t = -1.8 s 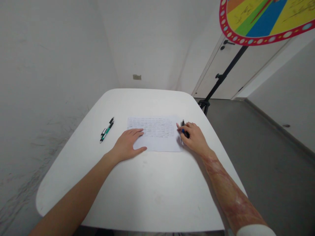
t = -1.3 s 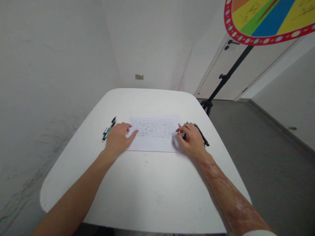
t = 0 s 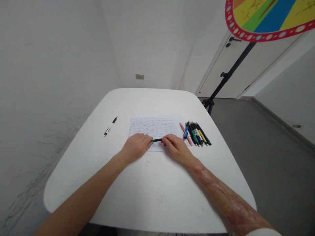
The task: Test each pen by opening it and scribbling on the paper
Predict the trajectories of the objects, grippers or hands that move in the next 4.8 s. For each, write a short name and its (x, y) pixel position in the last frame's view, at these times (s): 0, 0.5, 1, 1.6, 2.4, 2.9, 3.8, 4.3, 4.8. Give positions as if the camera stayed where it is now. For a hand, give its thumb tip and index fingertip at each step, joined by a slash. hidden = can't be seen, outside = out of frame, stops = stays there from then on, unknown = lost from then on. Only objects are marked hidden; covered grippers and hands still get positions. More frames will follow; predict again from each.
silver pen tip cone: (157, 133) (159, 136) (161, 138) stops
right hand: (163, 139)/(162, 144) (163, 141)/(163, 146) (174, 134)/(175, 140) (182, 128)/(184, 137) (170, 136)/(171, 143) (163, 142)/(163, 146) (162, 143)/(161, 144) (162, 143)/(159, 143) (164, 142)/(161, 141)

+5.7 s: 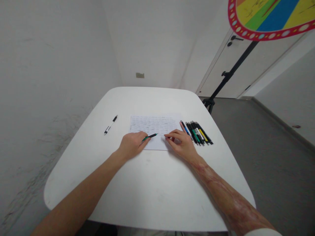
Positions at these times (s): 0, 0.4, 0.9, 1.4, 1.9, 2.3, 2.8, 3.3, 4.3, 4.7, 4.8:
green pen with black grip: (147, 138) (147, 138) (149, 141) (149, 142) (139, 135) (138, 141) (138, 141) (140, 133) stops
thin pen ink refill: hidden hidden hidden (163, 138) (167, 132) (164, 136) (164, 137) (163, 136) (149, 137) stops
left hand: (149, 139)/(146, 139) (149, 139)/(146, 139) (152, 142)/(148, 142) (151, 143)/(148, 143) (142, 133)/(139, 137) (139, 132)/(134, 139) (139, 136)/(137, 137) (150, 141)/(148, 142) (145, 145)/(142, 149) (148, 145)/(144, 148) (146, 141)/(141, 143)
right hand: (167, 138)/(163, 137) (165, 141)/(164, 141) (166, 140)/(164, 139) (168, 137)/(167, 140) (178, 130)/(177, 134) (174, 133)/(174, 137) (173, 133)/(173, 137) (172, 134)/(171, 137) (160, 141)/(160, 143) (159, 143)/(159, 144) (163, 141)/(161, 141)

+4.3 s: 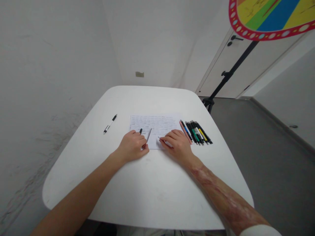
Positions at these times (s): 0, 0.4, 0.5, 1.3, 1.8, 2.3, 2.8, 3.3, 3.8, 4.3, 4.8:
thin pen ink refill: (149, 136) (147, 135) (148, 135) (148, 135) (148, 135) (149, 135) (151, 133) (154, 138) (155, 140) (157, 138) (164, 132)
left hand: (145, 144)/(142, 148) (148, 145)/(144, 147) (146, 140)/(141, 142) (133, 130)/(134, 130) (148, 135)/(143, 136) (147, 138)/(146, 137) (145, 136)/(147, 136) (148, 140)/(150, 140) (149, 141)/(152, 142) (151, 142)/(153, 142) (140, 137)/(136, 138)
right hand: (160, 140)/(159, 143) (159, 142)/(158, 143) (163, 140)/(161, 140) (173, 131)/(171, 132) (160, 142)/(156, 138) (158, 141)/(156, 141) (165, 134)/(165, 134) (163, 136)/(165, 135) (161, 138)/(161, 137) (163, 136)/(163, 138) (174, 129)/(173, 131)

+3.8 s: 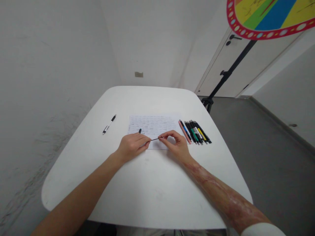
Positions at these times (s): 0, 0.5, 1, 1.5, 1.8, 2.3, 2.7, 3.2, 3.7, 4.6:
green pen with black grip: (140, 132) (140, 132) (137, 139) (144, 137) (146, 138) (148, 140) (149, 141) (148, 139) (146, 137) (148, 140)
thin pen ink refill: (154, 140) (156, 138) (163, 132) (166, 131) (162, 134) (160, 137) hidden hidden hidden hidden
left hand: (148, 141)/(151, 142) (150, 142)/(152, 142) (139, 137)/(135, 138) (144, 138)/(143, 137) (146, 140)/(145, 139) (149, 142)/(148, 140) (151, 143)/(150, 141) (149, 140)/(148, 139) (147, 139)/(146, 137) (150, 141)/(149, 139)
right hand: (160, 138)/(160, 137) (162, 137)/(162, 138) (172, 129)/(172, 131) (176, 128)/(176, 130) (170, 131)/(171, 133) (163, 136)/(162, 137) (162, 138)/(162, 139) (160, 139)/(160, 137) (162, 139)/(162, 140) (163, 138)/(162, 138)

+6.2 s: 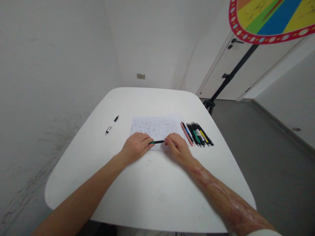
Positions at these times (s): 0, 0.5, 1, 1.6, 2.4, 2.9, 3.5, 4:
green pen with black grip: (154, 142) (154, 142) (155, 145) (160, 140) (185, 136) (201, 134) stops
silver pen tip cone: (165, 141) hidden hidden hidden hidden (184, 141) stops
left hand: (154, 144)/(152, 143) (154, 144)/(153, 143) (155, 146)/(155, 144) (154, 143)/(154, 139) (152, 144)/(152, 141) (151, 144)/(153, 141) (150, 144)/(153, 141) (154, 151)/(156, 143)
right hand: (166, 139)/(166, 145) (165, 141)/(167, 147) (164, 141)/(171, 150) (171, 135)/(175, 146) unknown

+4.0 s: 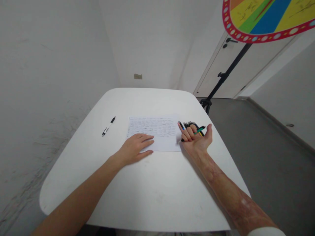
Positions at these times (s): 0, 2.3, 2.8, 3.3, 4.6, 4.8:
green pen with black grip: (196, 132) (178, 134) (178, 134) (179, 134) (179, 134) (176, 132)
silver pen tip cone: (182, 140) (166, 134) (167, 134) (168, 133) (168, 134) (164, 124)
left hand: (152, 151)/(154, 143) (146, 146)/(145, 142) stops
right hand: (207, 121)/(198, 135) (167, 130)/(175, 136) unknown

